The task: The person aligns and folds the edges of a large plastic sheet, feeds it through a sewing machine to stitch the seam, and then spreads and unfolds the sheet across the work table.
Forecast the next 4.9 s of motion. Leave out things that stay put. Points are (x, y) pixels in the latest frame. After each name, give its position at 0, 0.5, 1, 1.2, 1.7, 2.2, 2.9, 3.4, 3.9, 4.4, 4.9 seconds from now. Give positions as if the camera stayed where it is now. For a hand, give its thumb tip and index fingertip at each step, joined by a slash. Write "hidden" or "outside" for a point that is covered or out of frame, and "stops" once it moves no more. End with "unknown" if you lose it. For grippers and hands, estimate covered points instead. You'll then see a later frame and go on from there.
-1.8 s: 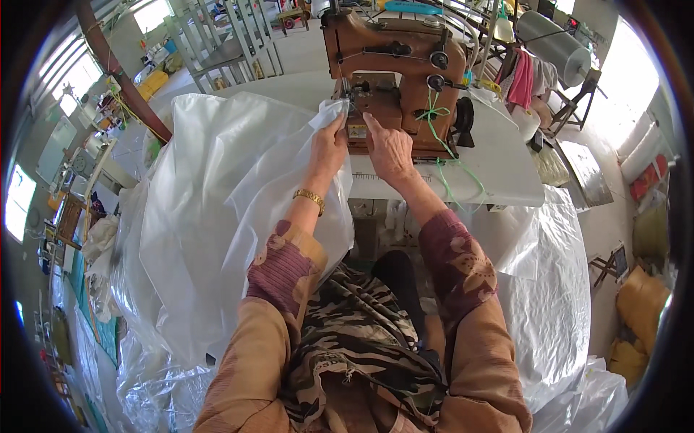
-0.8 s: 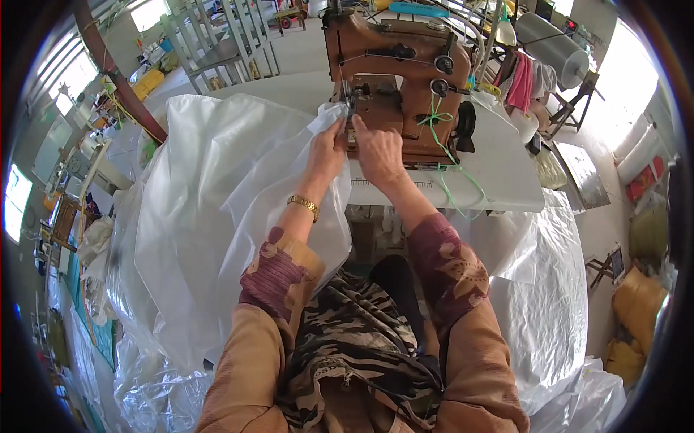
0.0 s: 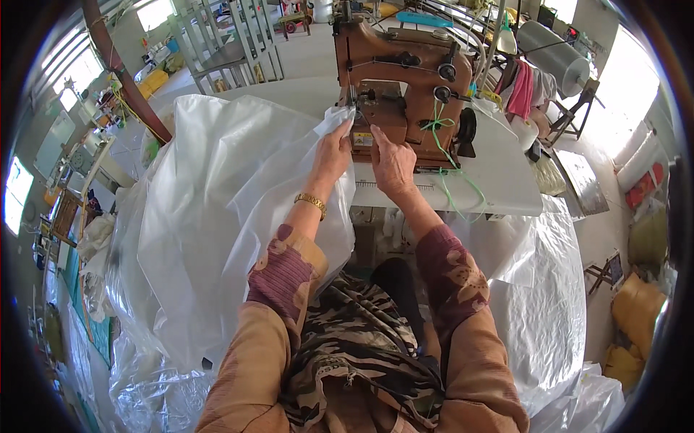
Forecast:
right hand: (373, 145)/(371, 125) (372, 142)/(368, 121) (363, 143)/(360, 121) (371, 144)/(366, 123) (366, 142)/(362, 120) (378, 143)/(369, 123) (381, 142)/(369, 121) (378, 137)/(368, 119) (380, 144)/(370, 122) (384, 141)/(375, 120) (398, 116)/(395, 106)

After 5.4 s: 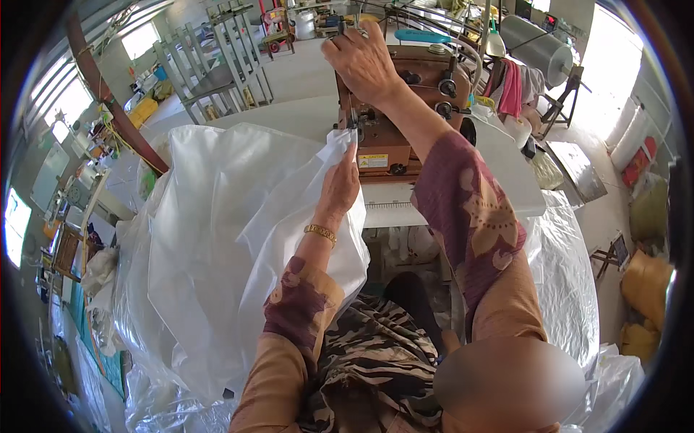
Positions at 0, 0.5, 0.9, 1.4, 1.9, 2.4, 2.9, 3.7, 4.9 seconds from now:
large translucent white plastic sheet: (236, 235) (240, 236) (243, 231) (243, 233) (249, 250) (248, 254) (254, 265) (256, 276) (266, 269)
left hand: (352, 163)/(351, 139) (354, 167)/(355, 149) (354, 163)/(355, 148) (354, 157)/(350, 142) (344, 297)/(329, 271) (274, 311)/(270, 302) (280, 321)/(277, 314) (302, 301)/(297, 297) (326, 306)/(319, 310)
right hand: (333, 55)/(327, 40) (361, 163)/(354, 141) (360, 165)/(357, 143) (360, 162)/(359, 139) (363, 264)/(370, 250) (350, 304)/(347, 301) (407, 277)/(410, 264) (343, 308)/(346, 309) (316, 352)/(321, 346)

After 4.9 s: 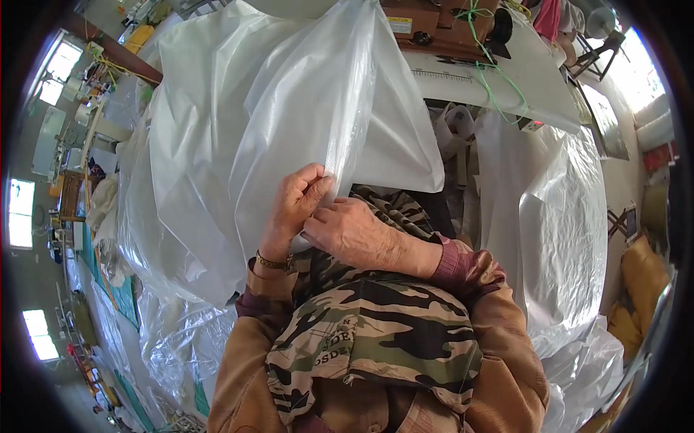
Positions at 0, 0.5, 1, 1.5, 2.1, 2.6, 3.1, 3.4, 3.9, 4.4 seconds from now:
large translucent white plastic sheet: (260, 135) (261, 140) (265, 139) (262, 134) (244, 132) (242, 131) (223, 90) (239, 124) (238, 147) (229, 153)
left hand: (330, 180)/(323, 186) (333, 179)/(326, 183) (333, 178)/(326, 184) (319, 171)/(314, 180) (346, 187)/(344, 181) (292, 167)/(286, 176) (282, 184)/(288, 178) (325, 195)/(329, 188) (330, 186)/(328, 185) (329, 189)/(324, 165)
right hand: (316, 239)/(322, 230) (334, 214)/(354, 213) (331, 225)/(337, 219) (430, 153)/(439, 144) (351, 221)/(364, 215) (345, 172)/(355, 145) (166, 240)/(158, 235) (261, 250)/(254, 245) (356, 136)/(354, 131) (335, 139)/(332, 131)

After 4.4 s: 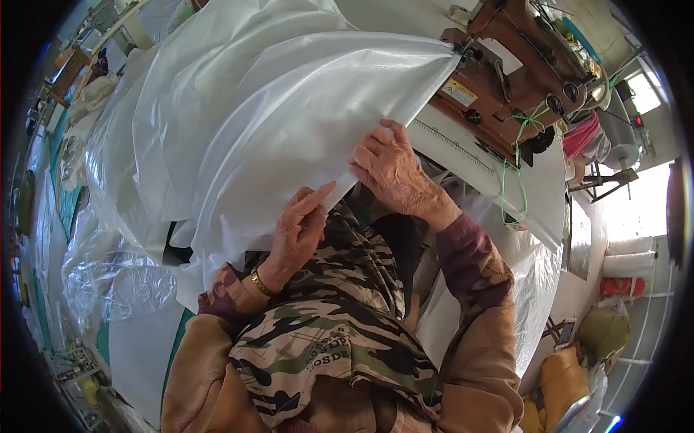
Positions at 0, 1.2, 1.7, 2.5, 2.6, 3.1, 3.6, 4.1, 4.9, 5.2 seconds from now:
large translucent white plastic sheet: (249, 130) (230, 129) (232, 116) (255, 92) (255, 92) (259, 96) (301, 76) (318, 80) (313, 70) (316, 66)
left hand: (329, 213)/(336, 189) (330, 195)/(344, 167) (332, 184)/(346, 162) (309, 172)/(327, 148) (308, 172)/(326, 148) (327, 198)/(347, 177) (373, 229)/(393, 210) (376, 211)/(397, 200) (399, 147)/(414, 135) (417, 108)/(427, 101)
right hand: (358, 170)/(360, 162) (359, 164)/(371, 154) (388, 130)/(413, 112) (428, 88)/(439, 78) (428, 88)/(439, 77) (431, 80)/(436, 61) (444, 92)/(449, 72) (438, 91)/(447, 70) stops

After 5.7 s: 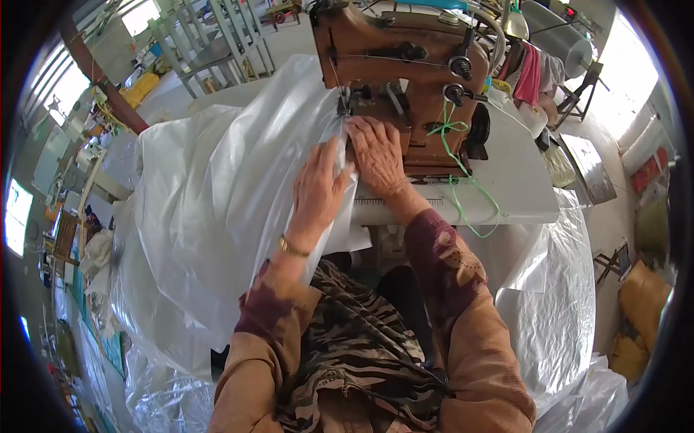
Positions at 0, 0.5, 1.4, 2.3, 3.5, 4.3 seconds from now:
large translucent white plastic sheet: (230, 211) (232, 215) (232, 250) (241, 273) (252, 262) (230, 266)
left hand: (347, 174)/(333, 145) (267, 347)/(261, 341) (233, 351)/(233, 341) (288, 304)/(284, 299) (293, 308)/(289, 311) (316, 317)/(313, 314)
right hand: (350, 150)/(348, 124) (372, 247)/(383, 229) (386, 291)/(390, 287) (314, 331)/(309, 312) (382, 283)/(398, 268) (317, 352)/(334, 350)

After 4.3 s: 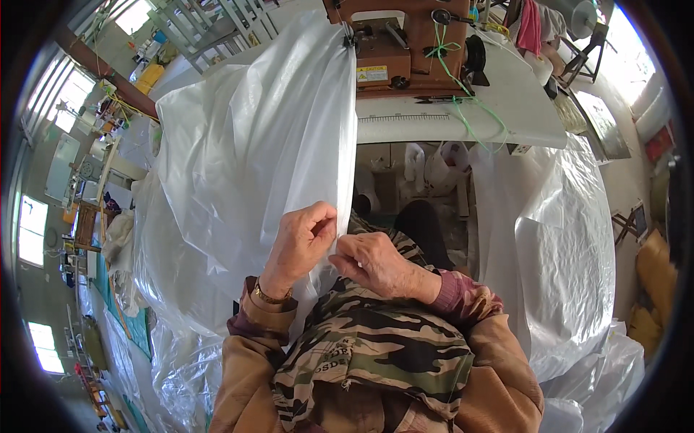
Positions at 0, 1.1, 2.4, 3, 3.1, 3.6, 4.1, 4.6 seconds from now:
large translucent white plastic sheet: (249, 173) (232, 160) (244, 228) (239, 226) (238, 225) (230, 220) (234, 210) (241, 172)
left hand: (333, 223)/(330, 219) (291, 228)/(294, 223) (332, 210)/(318, 195) (317, 210)/(315, 195) (318, 212)/(317, 195) (320, 203)/(320, 188) (325, 208)/(326, 193) (359, 209)/(363, 198)
right hand: (335, 262)/(353, 258) (257, 242)/(253, 229) (335, 180)/(328, 173) (336, 178)/(329, 174) (333, 176)/(325, 172) (332, 165)/(335, 146) (344, 125)/(344, 104) (353, 97)/(354, 78)

